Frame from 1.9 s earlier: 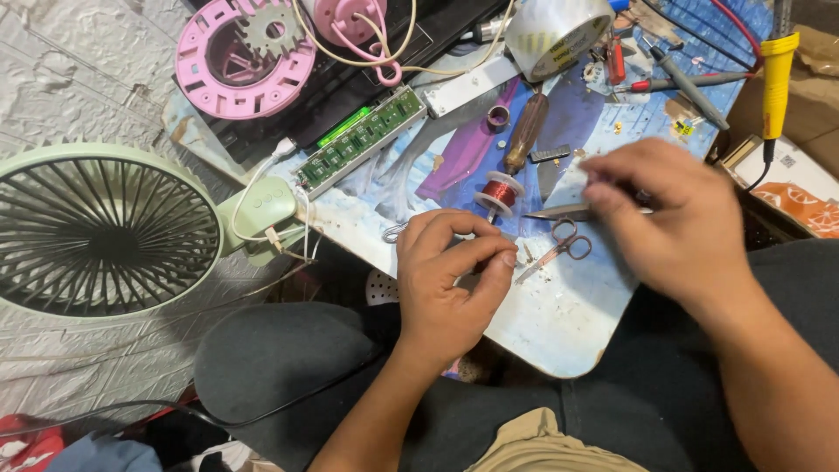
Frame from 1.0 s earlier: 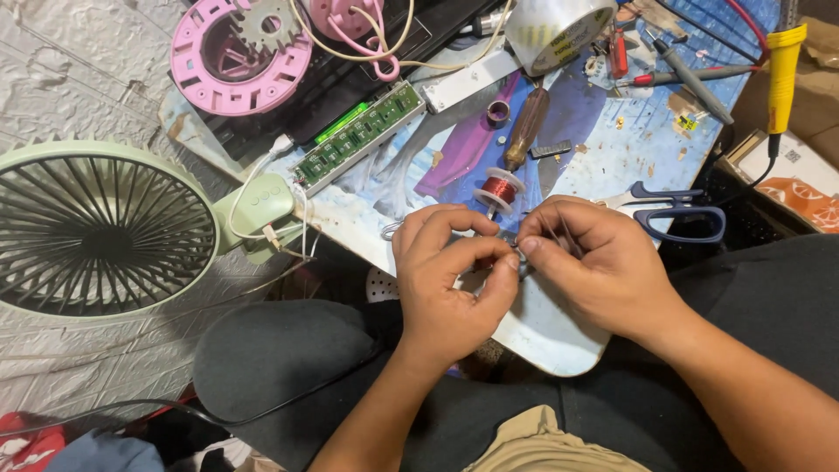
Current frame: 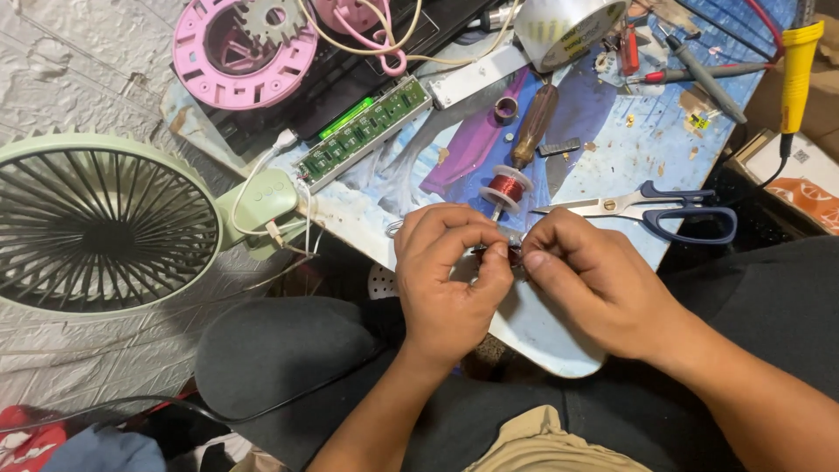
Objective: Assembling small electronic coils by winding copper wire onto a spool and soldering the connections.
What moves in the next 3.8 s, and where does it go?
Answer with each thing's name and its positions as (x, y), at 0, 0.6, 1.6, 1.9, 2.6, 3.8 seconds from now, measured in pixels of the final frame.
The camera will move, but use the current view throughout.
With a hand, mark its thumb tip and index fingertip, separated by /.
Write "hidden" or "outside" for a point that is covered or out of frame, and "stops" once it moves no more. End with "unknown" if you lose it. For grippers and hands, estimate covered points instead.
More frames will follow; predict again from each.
left hand: (497, 247)/(500, 244) (500, 249)/(504, 246) (499, 248)/(508, 251) (501, 248)/(508, 249) (520, 251)/(520, 251) (518, 247)/(520, 245)
right hand: (533, 257)/(531, 264) (531, 252)/(526, 263) (531, 248)/(534, 270) (540, 243)/(535, 254) (544, 246)/(537, 253) (658, 184)/(644, 159)

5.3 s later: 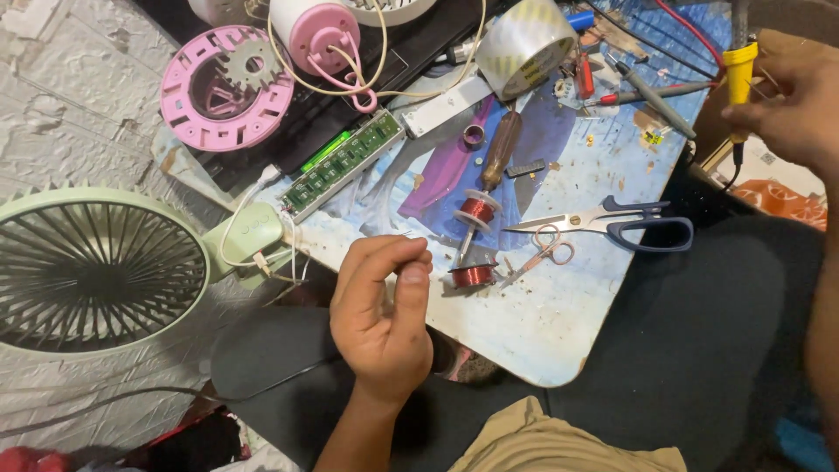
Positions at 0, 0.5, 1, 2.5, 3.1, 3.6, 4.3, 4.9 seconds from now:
yellow-handled soldering iron: (739, 59) (766, 176) (798, 320) (508, 421) (498, 421) (494, 412) (506, 416) (504, 417)
metal tweezers: hidden hidden hidden (622, 313) (603, 288) (593, 279) (592, 327) (597, 327)
left hand: (412, 266)/(423, 247) (386, 306)/(395, 286) (614, 433)/(615, 382) (505, 422)/(521, 419) (486, 419)/(513, 434) (478, 410)/(513, 436) (490, 416)/(525, 426) (481, 410)/(517, 437)

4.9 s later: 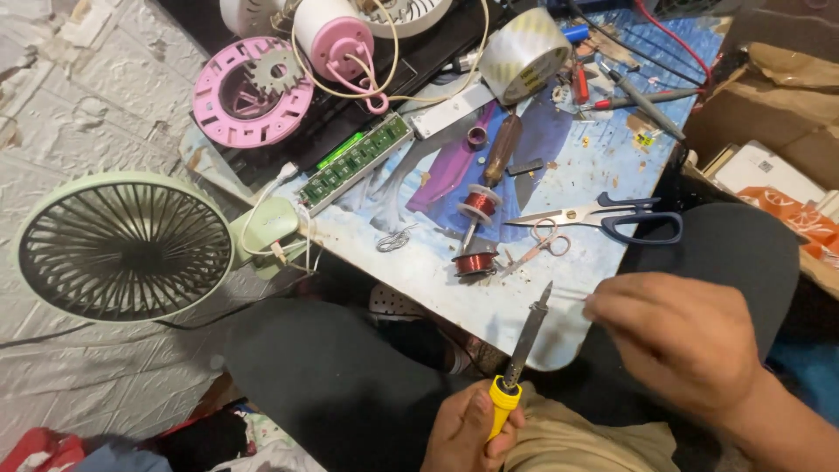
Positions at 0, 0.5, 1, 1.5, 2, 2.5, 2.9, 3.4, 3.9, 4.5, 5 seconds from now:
yellow-handled soldering iron: (506, 391) (501, 387) (499, 380) (500, 376) (494, 373) (506, 358) (555, 337) (596, 297) (588, 279) (559, 263) (605, 291)
metal tweezers: (593, 302) (623, 285) (621, 293) (624, 298) (631, 236) (609, 160) (612, 170) stops
small bundle of silver solder wire: (393, 241) (393, 241) (393, 241) (393, 241) (393, 241) (393, 241) (393, 241) (393, 241) (392, 251) (478, 326) (504, 350)
left hand: (484, 391)/(520, 420) (482, 387)/(515, 416) (491, 391)/(497, 418) (500, 389)/(496, 365) (498, 386)/(490, 364) (499, 390)/(466, 326) (527, 374)/(523, 372) (522, 341)/(513, 352) (392, 255)/(391, 252) (475, 328)/(479, 322) (508, 357)/(486, 377)
right hand: (610, 318)/(593, 309) (607, 304)/(636, 248) (593, 293)/(594, 298) (601, 299)/(604, 306) (617, 242)/(623, 234) (623, 173)/(612, 154) (583, 372)/(594, 403) (546, 343)/(569, 319) (556, 337)/(556, 327) (515, 335)/(544, 335) (539, 371)/(575, 357)

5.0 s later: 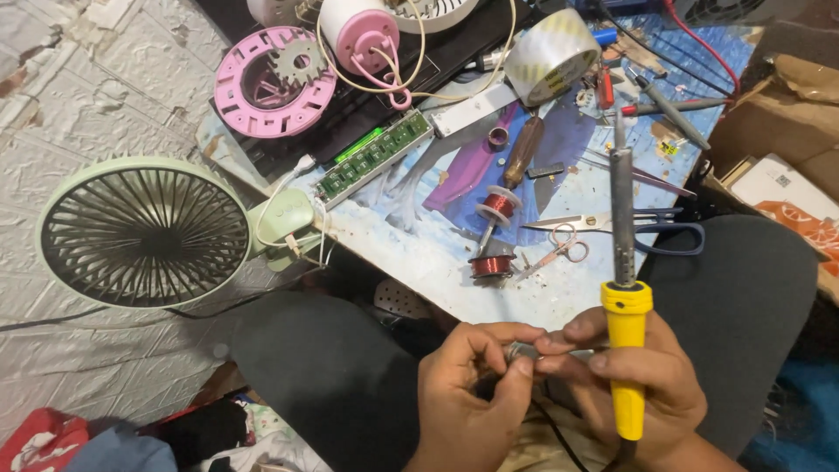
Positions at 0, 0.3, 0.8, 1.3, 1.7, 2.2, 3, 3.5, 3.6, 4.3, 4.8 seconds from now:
yellow-handled soldering iron: (627, 298) (639, 279) (638, 276) (666, 288) (647, 313) (614, 321) (633, 322) (631, 334) (626, 334) (617, 349) (602, 351)
small bundle of silver solder wire: (519, 353) (526, 357) (525, 341) (494, 373) (502, 376) (505, 389) (491, 318) (469, 270) (471, 263) (481, 263) (496, 270)
left hand: (524, 359)/(501, 379) (520, 361)/(516, 367) (495, 352)/(528, 328) (538, 349)/(550, 363) (541, 349)/(553, 357) (520, 364)/(523, 344) (484, 322)/(489, 299) (462, 274)/(466, 271) (466, 270)/(465, 264) (479, 269)/(473, 258) (489, 273)/(485, 267)
right hand: (554, 375)/(594, 363) (569, 365)/(602, 337) (556, 349)/(602, 329) (571, 351)/(616, 351) (570, 355)/(605, 369) (585, 385)/(616, 394) (707, 387)/(684, 333) (665, 388)/(662, 355) (679, 397)/(658, 365) (652, 388)/(642, 362) (629, 383)/(619, 363)

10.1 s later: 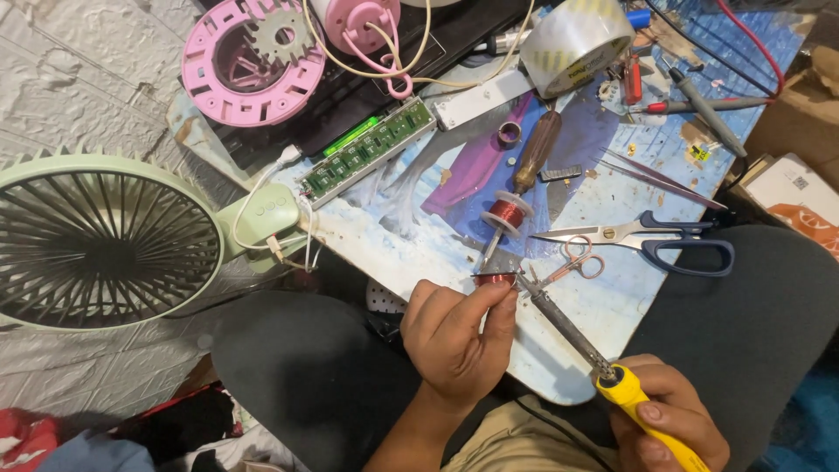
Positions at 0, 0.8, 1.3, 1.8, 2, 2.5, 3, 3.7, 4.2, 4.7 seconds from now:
yellow-handled soldering iron: (617, 383) (618, 382) (618, 382) (618, 383) (618, 383) (636, 374) (636, 355) (630, 356) stops
left hand: (511, 295)/(504, 288) (506, 298)/(501, 287) (508, 295)/(502, 285) (511, 293)/(503, 283) (509, 292)/(503, 285) (492, 301)/(490, 290) (501, 299)/(495, 288) stops
right hand: (649, 426)/(638, 403) (655, 425)/(641, 403) (652, 429)/(639, 401) (651, 430)/(639, 402) (646, 423)/(637, 403) (685, 429)/(676, 377) (680, 395)/(667, 355) (673, 398)/(661, 357) stops

